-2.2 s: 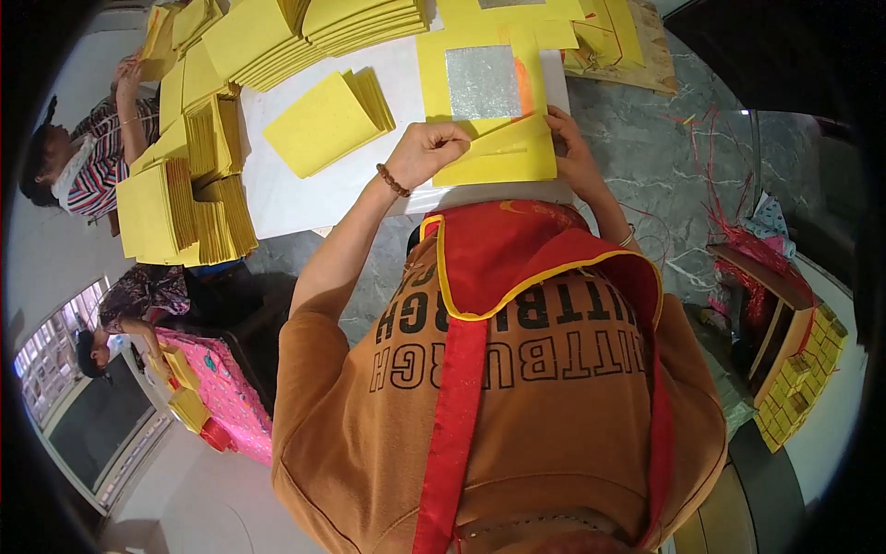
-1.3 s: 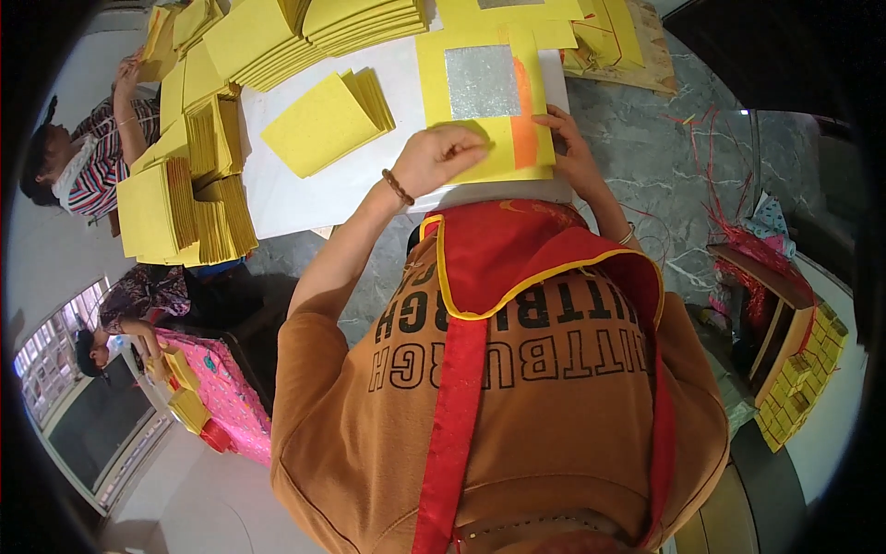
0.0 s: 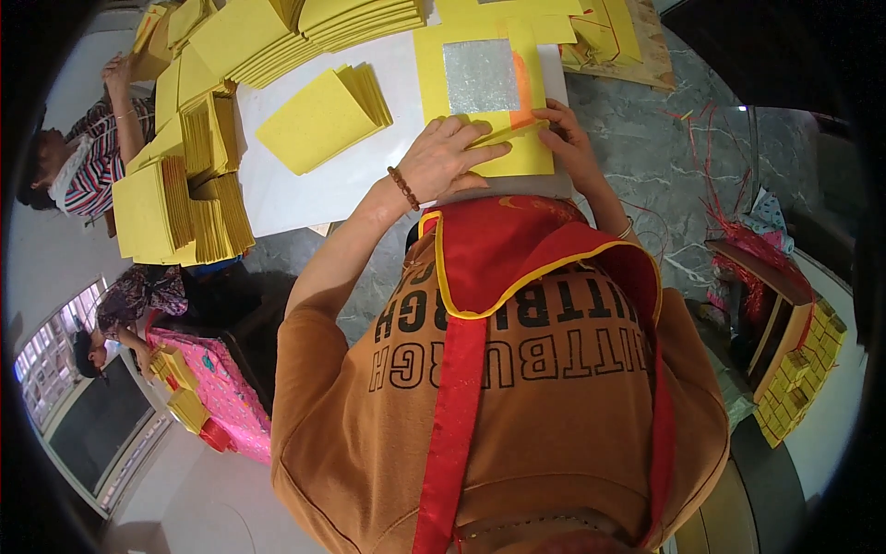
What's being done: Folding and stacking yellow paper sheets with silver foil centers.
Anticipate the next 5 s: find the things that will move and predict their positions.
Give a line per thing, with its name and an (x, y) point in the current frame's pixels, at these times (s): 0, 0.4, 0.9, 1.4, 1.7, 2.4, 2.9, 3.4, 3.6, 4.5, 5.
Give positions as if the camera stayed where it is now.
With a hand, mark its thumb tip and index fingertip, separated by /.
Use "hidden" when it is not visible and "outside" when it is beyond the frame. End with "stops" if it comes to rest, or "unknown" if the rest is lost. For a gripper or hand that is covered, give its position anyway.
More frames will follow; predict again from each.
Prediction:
left hand: (481, 182)/(508, 148) (469, 147)/(489, 130) (482, 181)/(505, 150) (478, 174)/(504, 146) (468, 144)/(480, 132) (476, 179)/(497, 148) (469, 141)/(469, 133) (474, 155)/(488, 135) (478, 180)/(494, 152) (463, 138)/(464, 129) (459, 133)/(460, 124)
right hand: (542, 134)/(533, 113) (542, 133)/(538, 111) (538, 128)/(536, 110) (540, 126)/(536, 109) (542, 129)/(537, 110) (538, 126)/(534, 109) (546, 131)/(538, 108) (535, 123)/(534, 108) (533, 124)/(533, 109) (552, 116)/(539, 101) (551, 111)/(544, 94)

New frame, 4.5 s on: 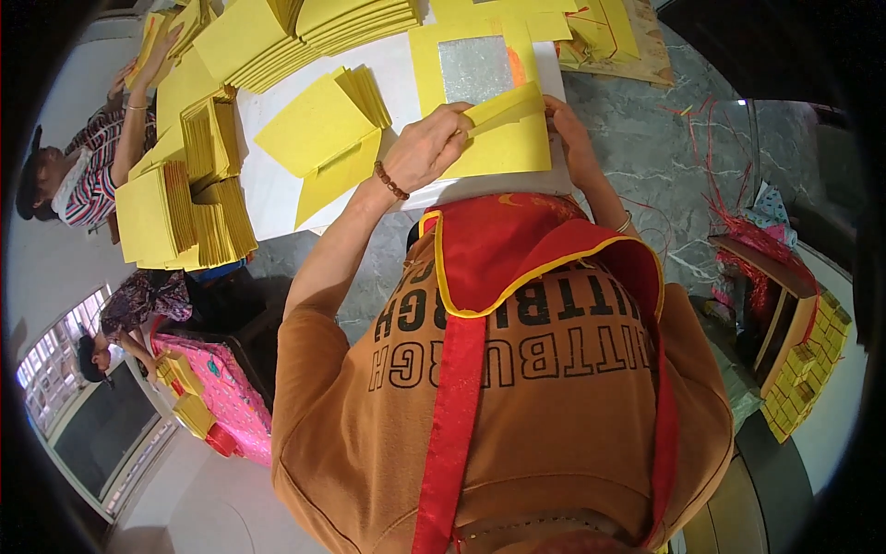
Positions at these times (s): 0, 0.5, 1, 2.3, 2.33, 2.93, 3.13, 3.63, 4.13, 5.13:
folded yellow foil paper bundle: (498, 127) (496, 124) (487, 126) (306, 123) (310, 119) (320, 106) (318, 106) (302, 107) stops
yellow foil sheets with orange stripe: (475, 68) (475, 68) (475, 68) (475, 68) (475, 68) (475, 68) (465, 96) (461, 61) stops
left hand: (461, 136)/(462, 128) (457, 132)/(458, 123) (453, 130)/(453, 117) (356, 150)/(346, 126) (354, 138)/(340, 114) (363, 125)/(361, 97) (365, 116)/(356, 91) (495, 87)/(472, 52) (489, 76)/(472, 46) (491, 85)/(475, 54)
right hand: (550, 113)/(537, 98) (549, 108)/(542, 91) (563, 102)/(549, 103) (548, 105)/(540, 101) (547, 106)/(540, 102) (535, 110)/(533, 102) (533, 111)/(535, 94) (514, 117)/(522, 86) (482, 98)/(490, 67) (490, 100)/(497, 68)

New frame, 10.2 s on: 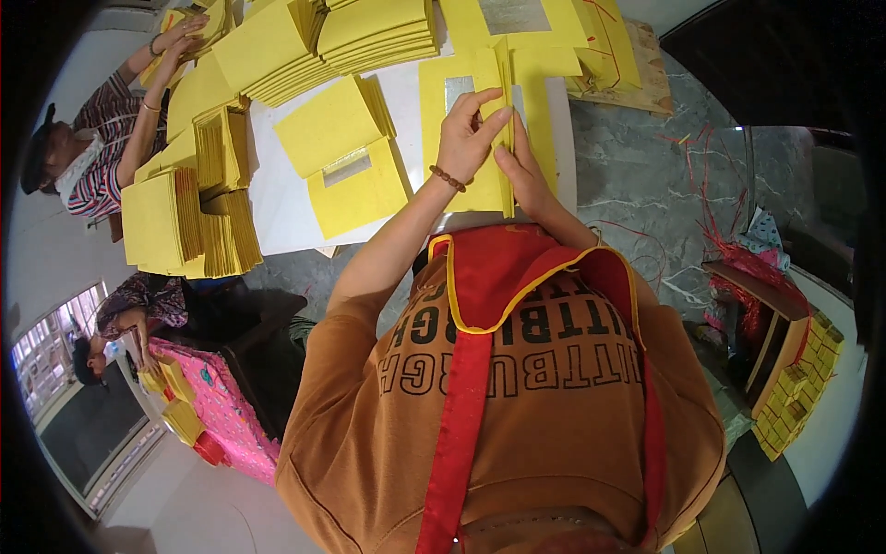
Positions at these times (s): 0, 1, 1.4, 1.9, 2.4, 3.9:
left hand: (507, 115)/(499, 95) (511, 117)/(501, 96) (488, 114)/(487, 108) (510, 115)/(497, 96) (496, 113)/(490, 98) (486, 114)/(482, 112)
right hand: (494, 147)/(509, 106) (493, 150)/(507, 107) (503, 142)/(505, 108) (492, 148)/(506, 106) (501, 143)/(508, 107) (511, 137)/(504, 108)

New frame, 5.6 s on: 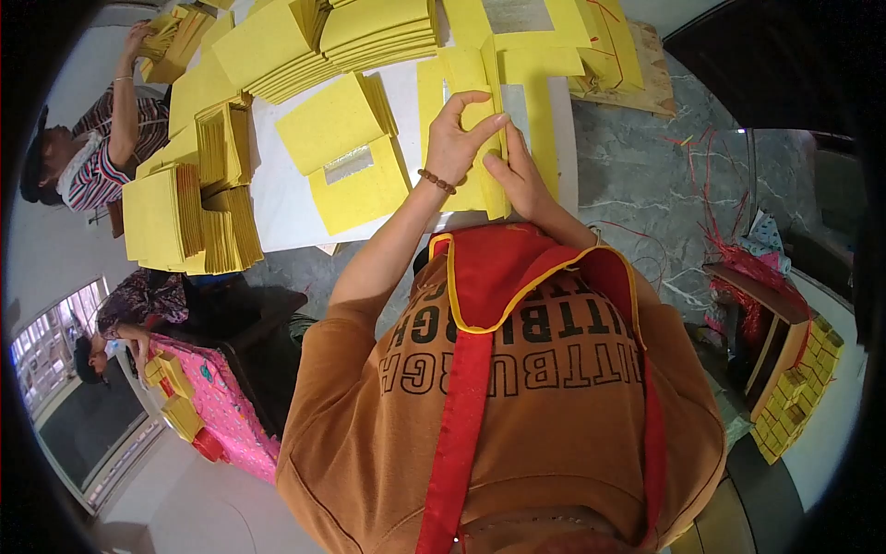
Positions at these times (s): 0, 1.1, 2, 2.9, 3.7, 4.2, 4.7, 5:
yellow foil sheets with orange stripe: (483, 130) (485, 131) (482, 132) (494, 77) (500, 153) (507, 144) (500, 124) (497, 123)
left hand: (504, 119)/(487, 101) (481, 118)/(476, 117) (457, 110)/(442, 87) (452, 93)/(376, 50) (472, 189)/(476, 165) (466, 164)/(458, 155) (461, 129)/(442, 131) (456, 124)/(436, 116)
right hand: (488, 155)/(500, 113) (513, 138)/(511, 107) (514, 128)/(491, 118) (575, 74)/(540, 73) (562, 173)/(569, 137) (542, 162)/(539, 153) (538, 147)/(547, 114) (536, 145)/(543, 117)

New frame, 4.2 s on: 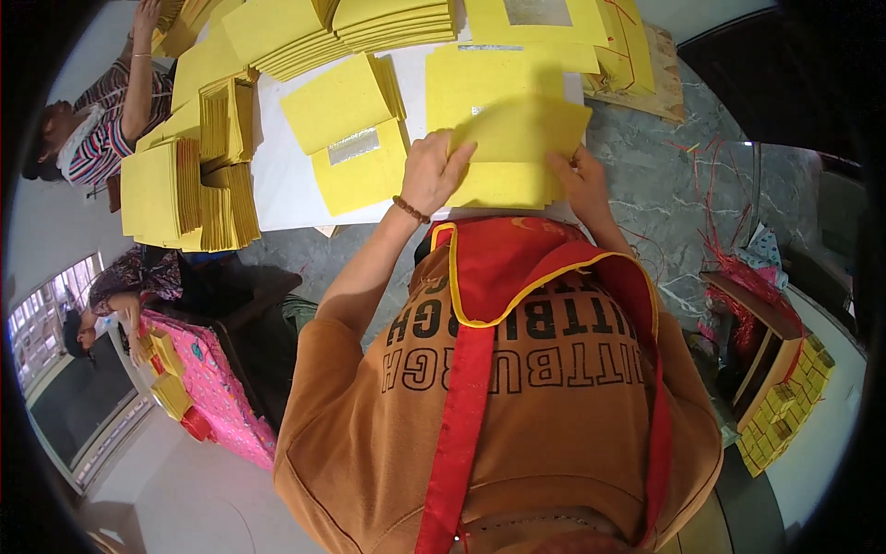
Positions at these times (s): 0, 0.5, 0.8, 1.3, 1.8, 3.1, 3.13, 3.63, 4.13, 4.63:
folded yellow foil paper bundle: (346, 133) (346, 133) (346, 133) (346, 133) (346, 133) (346, 133) (346, 133) (332, 129) (347, 107) (277, 123)
yellow foil sheets with orange stripe: (515, 136) (509, 116) (506, 115) (500, 115) (503, 115) (241, 130) (236, 137) (204, 200) (245, 141) (339, 109)
left hand: (473, 153)/(465, 144) (470, 118)/(450, 118) (465, 112)/(445, 103) (528, 179)/(528, 130) (504, 167)/(507, 110) (257, 147)/(249, 132) (241, 160)/(230, 144) (211, 217)/(202, 208) (244, 166)/(237, 152) (304, 128)/(321, 105)
right hand: (550, 157)/(547, 147) (546, 141)/(557, 109) (544, 139)/(553, 111) (541, 141)/(555, 111) (509, 185)/(510, 143) (409, 137)/(424, 105) (394, 141)/(408, 115) (380, 139)/(376, 141) (384, 73)/(388, 68) (385, 82)/(368, 89)

